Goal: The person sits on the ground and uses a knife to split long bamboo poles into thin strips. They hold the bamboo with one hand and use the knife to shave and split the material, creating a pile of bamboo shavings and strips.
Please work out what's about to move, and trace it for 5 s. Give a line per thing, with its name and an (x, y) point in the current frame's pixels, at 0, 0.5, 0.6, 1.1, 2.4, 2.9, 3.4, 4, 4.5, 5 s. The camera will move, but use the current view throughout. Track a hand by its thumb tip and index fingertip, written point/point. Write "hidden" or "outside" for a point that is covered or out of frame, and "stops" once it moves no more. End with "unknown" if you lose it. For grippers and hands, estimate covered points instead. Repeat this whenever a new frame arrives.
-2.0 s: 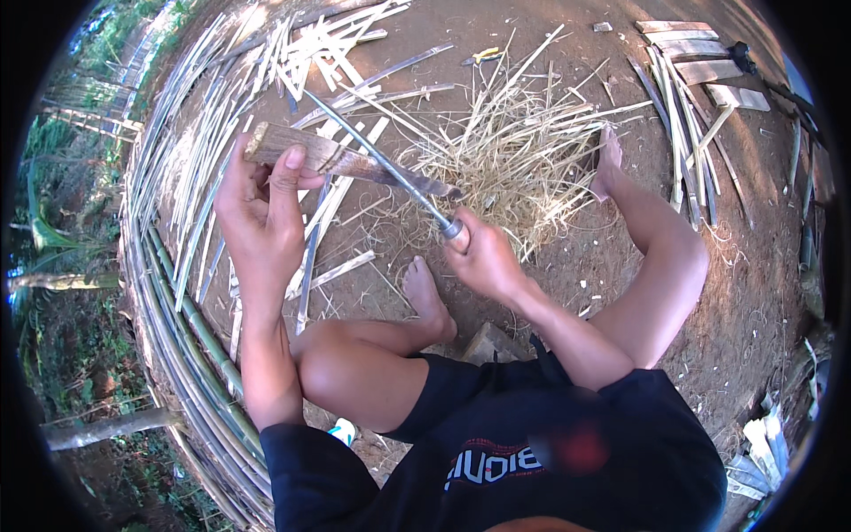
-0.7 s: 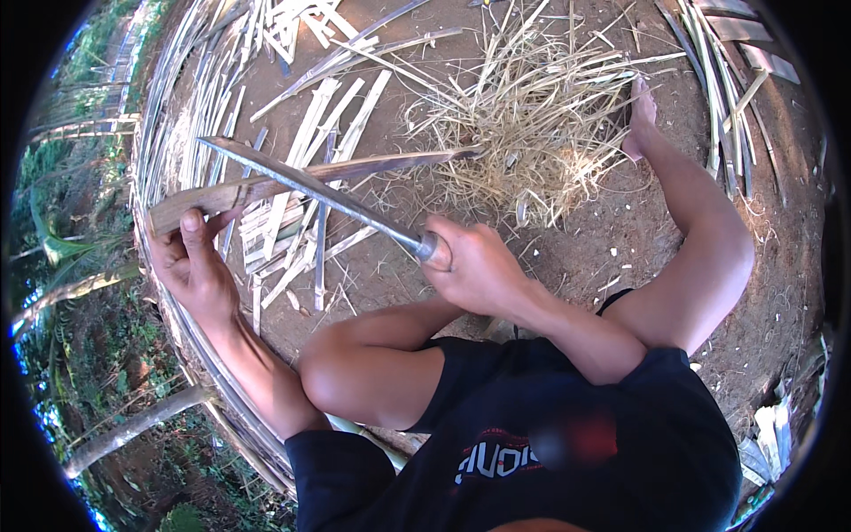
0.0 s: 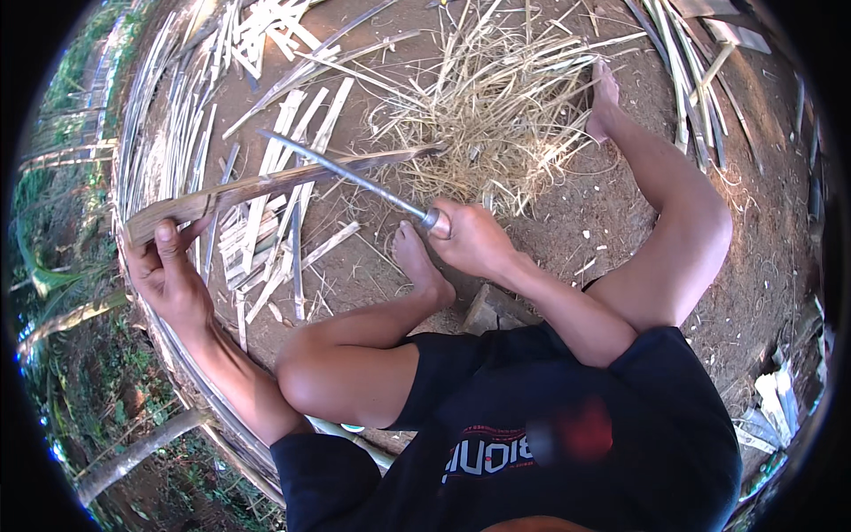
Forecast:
long knife with reddish handle: (366, 184) (482, 176) (440, 179) (414, 175) (456, 194) (387, 196) (362, 201) (454, 178) (453, 179) (414, 178)
bamboo strip with dark outer skin: (282, 180) (299, 170) (285, 183) (319, 176) (302, 196) (310, 201) (310, 196) (304, 197) (291, 204) (313, 197)
left hand: (163, 223)/(162, 200) (153, 223)/(156, 204) (145, 233)/(147, 213) (118, 276)/(150, 264) (111, 269)/(142, 275) (119, 272)/(153, 292) (118, 270)/(150, 301) (120, 276)/(154, 306) (101, 318)/(140, 332) (146, 291)/(189, 309)
right hand: (441, 229)/(443, 224) (487, 212)/(487, 208) (467, 219)/(468, 215) (445, 224)/(446, 217) (463, 225)/(464, 223) (425, 238)/(428, 233) (417, 238)/(419, 231) (473, 214)/(474, 211) (464, 217)/(467, 220) (446, 233)/(451, 232)

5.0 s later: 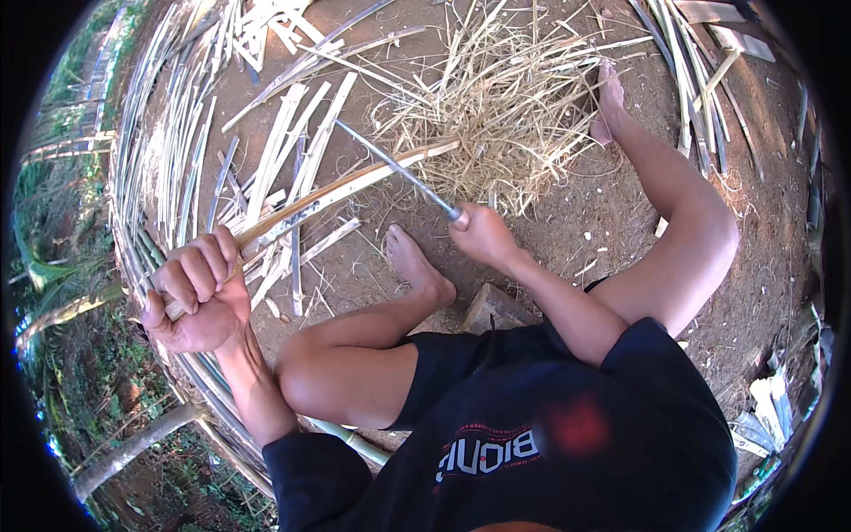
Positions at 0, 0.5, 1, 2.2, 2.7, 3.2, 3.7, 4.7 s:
long knife with reddish handle: (414, 180) (430, 173) (469, 179) (408, 172) (423, 171) (400, 187) (473, 164) (473, 222)
bamboo strip with dark outer skin: (315, 202) (316, 203) (280, 196) (313, 189) (318, 188) (317, 186) (311, 190) (300, 158)
left hand: (148, 300)/(192, 316) (146, 290)/(187, 314) (130, 258)/(146, 254) (118, 266)/(154, 296) (123, 264)/(152, 289) (127, 265)/(153, 294) (127, 263)/(149, 284) (116, 225)/(129, 216)
right hand: (446, 234)/(451, 233) (460, 222)/(461, 221) (480, 207)/(485, 213) (448, 227)/(451, 226) (452, 214)/(455, 215) (459, 220)/(460, 219) (489, 200)/(494, 202) (464, 233)/(470, 237)

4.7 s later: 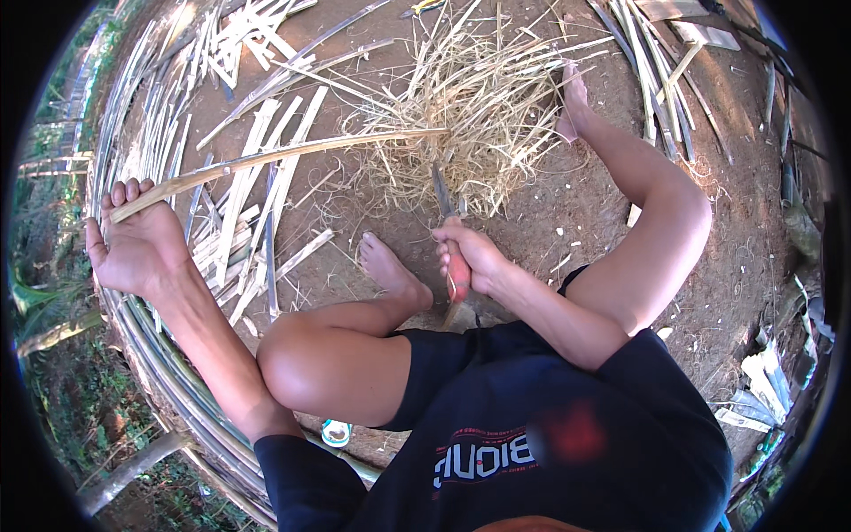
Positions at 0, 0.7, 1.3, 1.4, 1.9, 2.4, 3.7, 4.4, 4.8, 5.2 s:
long knife with reddish handle: (447, 219) (357, 178) (458, 159) (417, 162) (354, 179) (469, 159) (435, 173) (464, 176) (449, 173) (462, 168)
bamboo strip with dark outer skin: (277, 154) (278, 141) (286, 152) (283, 154) (283, 157) (294, 149) (293, 176) stops
left hand: (95, 216)/(108, 206) (88, 177)/(118, 150) (108, 196)/(133, 185) (109, 199)/(132, 189) (113, 217)/(135, 197) (115, 210)/(135, 194) (109, 230)/(133, 227) (113, 223)/(135, 222) (112, 238)/(145, 265) (110, 229)/(144, 252)
right hand: (438, 230)/(444, 235) (413, 234)/(422, 227) (468, 194)/(470, 197) (453, 199)/(455, 201) (422, 218)/(426, 214) (476, 192)/(479, 198) (453, 210)/(453, 214) (468, 207)/(469, 209) (464, 206)/(466, 210) (470, 205)/(473, 209)

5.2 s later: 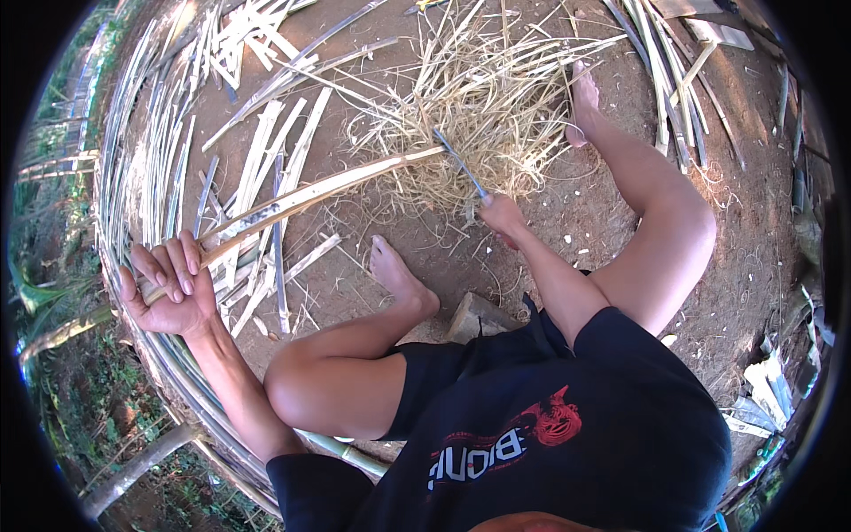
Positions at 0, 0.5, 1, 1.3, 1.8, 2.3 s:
long knife with reddish handle: (469, 174) (468, 171) (451, 179) (451, 179) (464, 176) (471, 174)
bamboo strip with dark outer skin: (299, 198) (232, 227) (252, 99) (435, 105) (442, 157) (275, 132)
left hand: (117, 268)/(153, 288) (52, 346)/(76, 338) unknown
right hand: (477, 211)/(480, 215) (470, 201)/(491, 183) (414, 215)/(413, 207) (433, 121)/(421, 136) (436, 141)/(419, 154) (487, 209)/(497, 194)

